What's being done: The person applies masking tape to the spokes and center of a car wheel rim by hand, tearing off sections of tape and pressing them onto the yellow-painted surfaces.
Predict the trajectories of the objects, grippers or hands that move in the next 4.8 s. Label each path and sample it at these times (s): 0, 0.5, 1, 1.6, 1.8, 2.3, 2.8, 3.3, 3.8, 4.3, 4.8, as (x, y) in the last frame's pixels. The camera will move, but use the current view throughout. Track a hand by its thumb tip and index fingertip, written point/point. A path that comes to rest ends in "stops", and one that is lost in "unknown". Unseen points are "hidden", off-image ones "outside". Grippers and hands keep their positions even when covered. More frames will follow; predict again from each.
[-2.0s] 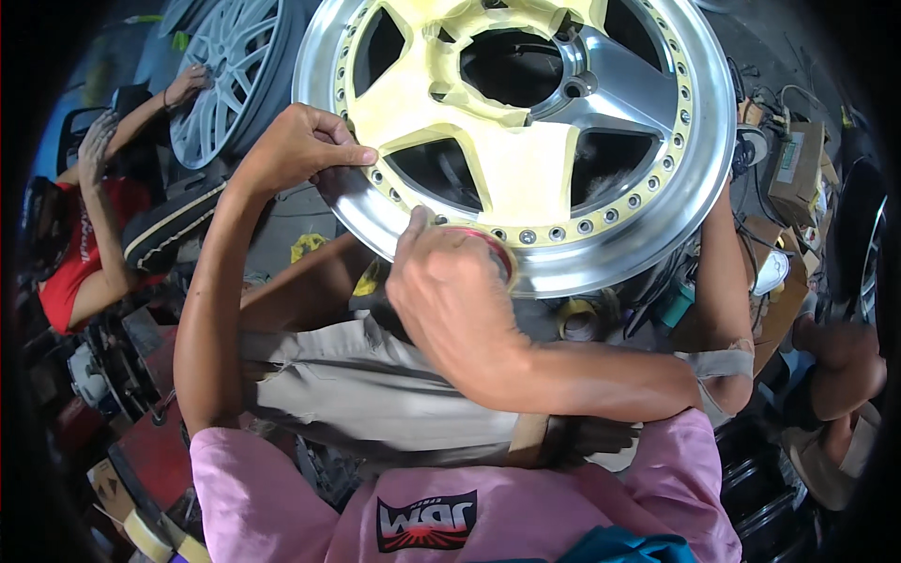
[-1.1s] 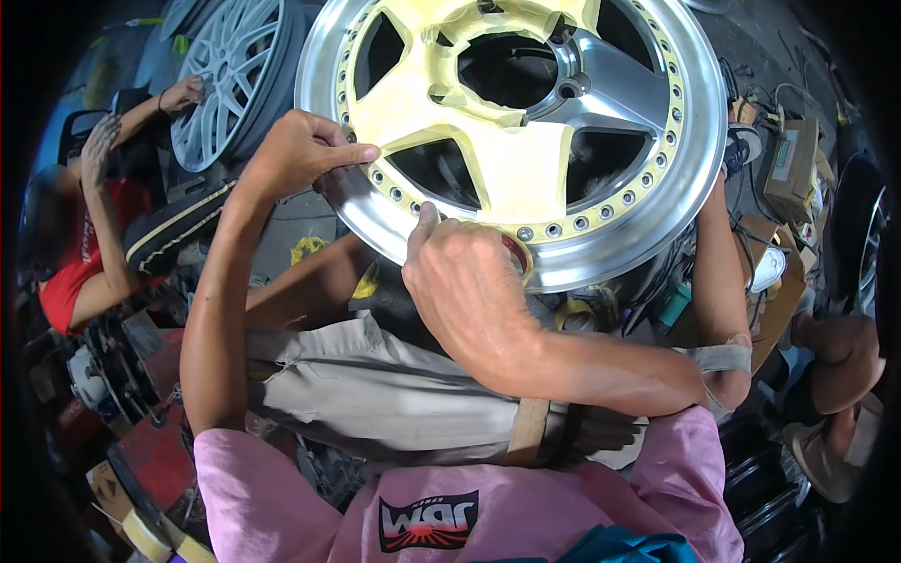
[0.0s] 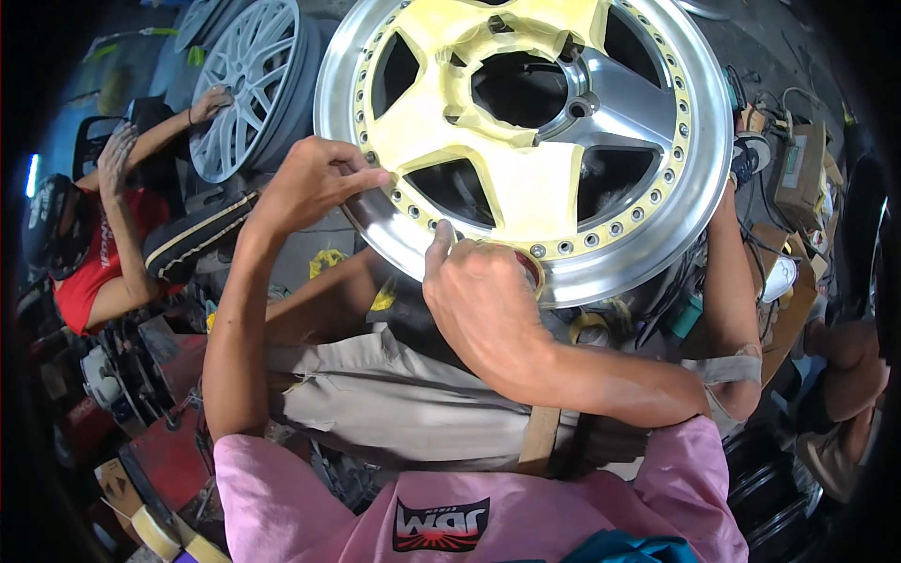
narrow masking tape roll: (518, 273) (523, 272) (538, 280) (555, 274) (562, 271) (627, 268) (693, 264) (755, 262) (484, 258) (501, 241) (749, 281)
left hand: (383, 170)/(360, 181) (398, 182)/(370, 186) (416, 202)/(386, 200) (453, 222)/(415, 213) (455, 221)/(417, 215) (475, 228)/(434, 222) (504, 232)/(462, 232) (449, 205)/(433, 199) (461, 254)/(465, 213) (419, 217)/(425, 188) (410, 183)/(400, 147)
right hand: (455, 282)/(452, 228) (470, 282)/(456, 230) (485, 286)/(473, 234) (540, 301)/(510, 250) (548, 303)/(515, 254) (585, 290)/(549, 239) (620, 236)/(626, 230) (747, 221)/(737, 207) (480, 259)/(495, 250) (486, 247)/(493, 233) (732, 229)/(725, 233)

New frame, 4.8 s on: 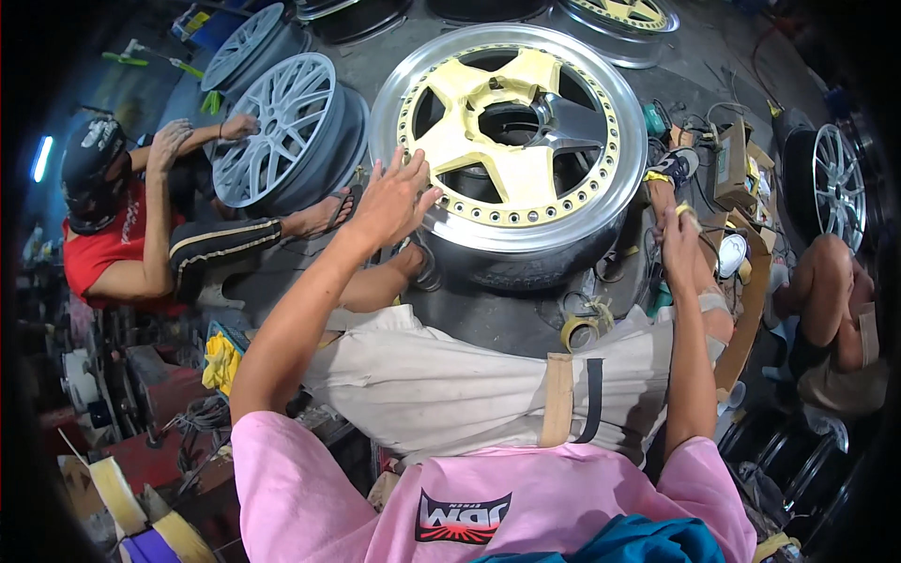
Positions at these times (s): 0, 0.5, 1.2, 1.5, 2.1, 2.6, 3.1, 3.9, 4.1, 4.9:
narrow masking tape roll: (686, 220) (637, 104) (637, 189) (624, 271) (600, 282) stops
wide masking tape roll: (579, 334) (579, 334) (579, 334) (579, 334) (576, 335) (580, 335) (553, 315) (561, 304) (561, 307) (584, 318)
left hand: (432, 191)/(423, 169) (375, 160)/(379, 181) (372, 101)/(359, 104) (392, 114)/(367, 105) (415, 99)/(402, 86) (466, 117)/(455, 120) (487, 136)/(474, 139) (551, 244)/(539, 250) (546, 271)/(535, 267) (552, 194)/(533, 186)
right hand: (668, 202)/(666, 211) (621, 95)/(622, 107) (624, 175)/(615, 174) (618, 260)/(618, 268) (558, 340)/(571, 331) (557, 341)/(575, 334) (550, 339)/(557, 343) (551, 313)/(546, 305) (546, 322)/(545, 310) (559, 299)/(563, 308)

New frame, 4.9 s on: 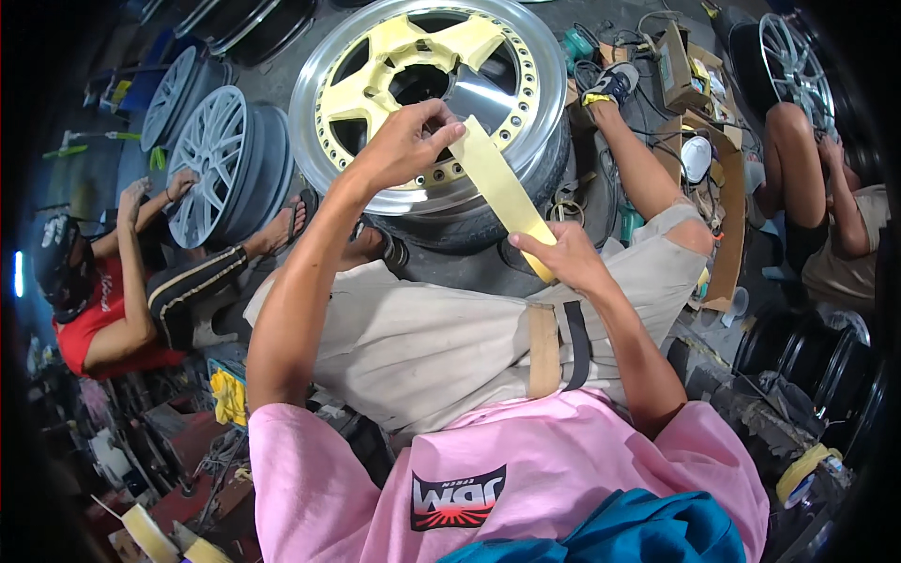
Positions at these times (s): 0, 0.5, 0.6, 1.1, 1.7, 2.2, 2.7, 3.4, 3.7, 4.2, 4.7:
wide masking tape roll: (542, 253) (528, 238) (522, 228) (523, 214) (572, 232) (565, 247) stops
torn strip of masking tape: hidden hidden hidden (477, 160) (481, 165) (450, 102) (479, 99) (476, 108) stops
left hand: (470, 137)/(452, 135) (485, 196)/(450, 136) (485, 202)/(448, 142) (490, 198)/(452, 137) (475, 171)/(454, 145) (421, 97)/(413, 100) (453, 98)/(446, 95) (455, 114)/(448, 110) (452, 110)/(439, 105) (430, 107)/(418, 96) (449, 103)/(439, 99)
right hand: (514, 241)/(524, 250) (505, 232)/(513, 232) (502, 227)/(512, 226) (509, 230)/(527, 221) (559, 228)/(574, 215) (524, 130)/(537, 128) (496, 110)/(517, 109) (493, 120)/(514, 110) (501, 124)/(521, 105) (474, 114)/(495, 88) (492, 103)/(512, 98)

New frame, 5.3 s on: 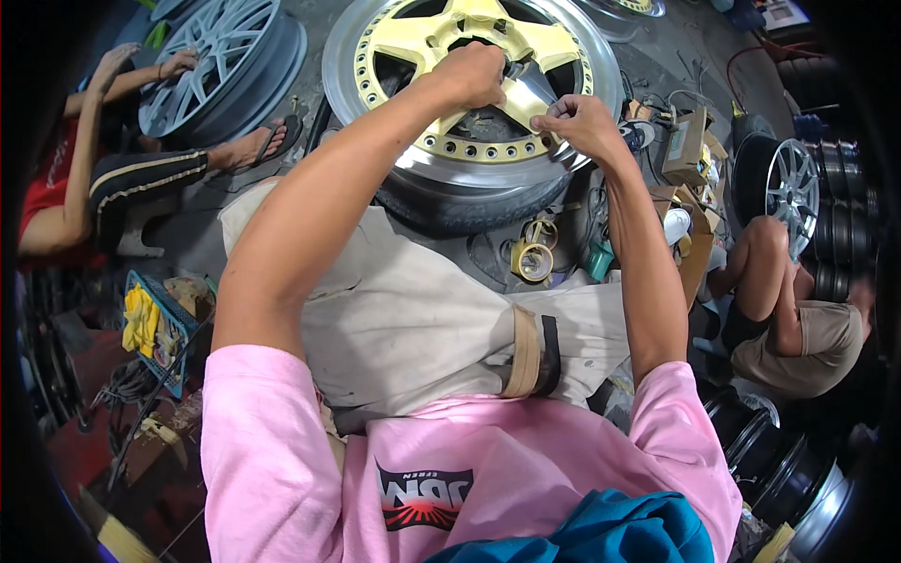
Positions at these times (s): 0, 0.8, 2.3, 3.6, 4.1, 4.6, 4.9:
left hand: (500, 99)/(487, 85) (503, 96)/(491, 79) (473, 85)/(450, 54) (528, 151)/(533, 117) (544, 136)/(529, 119) (424, 41)/(404, 44) (444, 57)/(430, 58)
right hand: (533, 122)/(555, 128) (536, 115)/(554, 125) (528, 129)/(571, 122) (551, 152)/(548, 130) (579, 211)/(576, 216) (510, 279)/(519, 269) (509, 272)/(519, 263)

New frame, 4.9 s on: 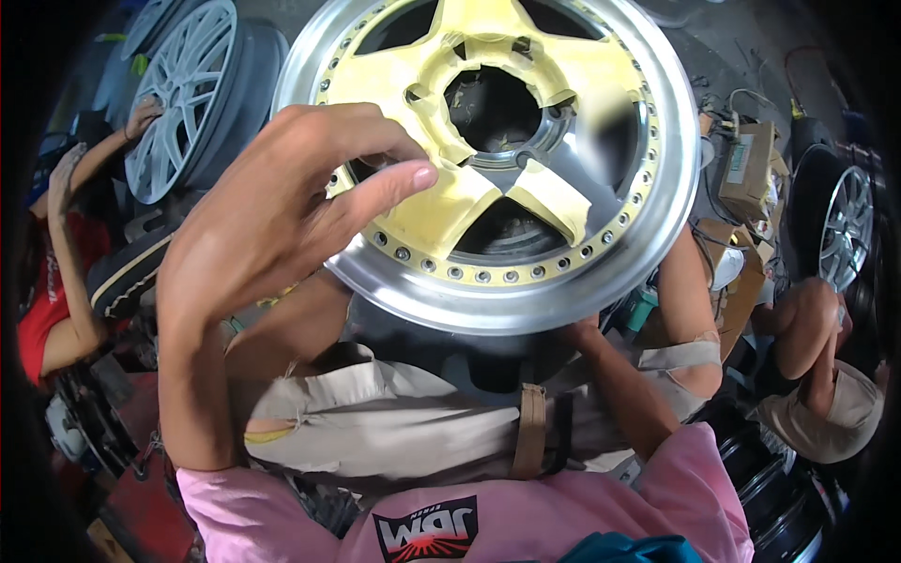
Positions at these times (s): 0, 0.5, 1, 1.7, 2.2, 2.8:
wide masking tape roll: (567, 362) (563, 402) (551, 453) (563, 399) (564, 391) (605, 301)
left hand: (424, 179)/(407, 160) (518, 251)/(479, 204) (563, 404)/(549, 356) (566, 272)/(546, 254) (548, 303)/(545, 207) (529, 302)/(546, 207)
right hand: (545, 311)/(556, 299) (565, 392)/(578, 390) (559, 423)/(575, 410) (534, 366)/(531, 366) (535, 356)/(530, 353) (562, 298)/(580, 291)

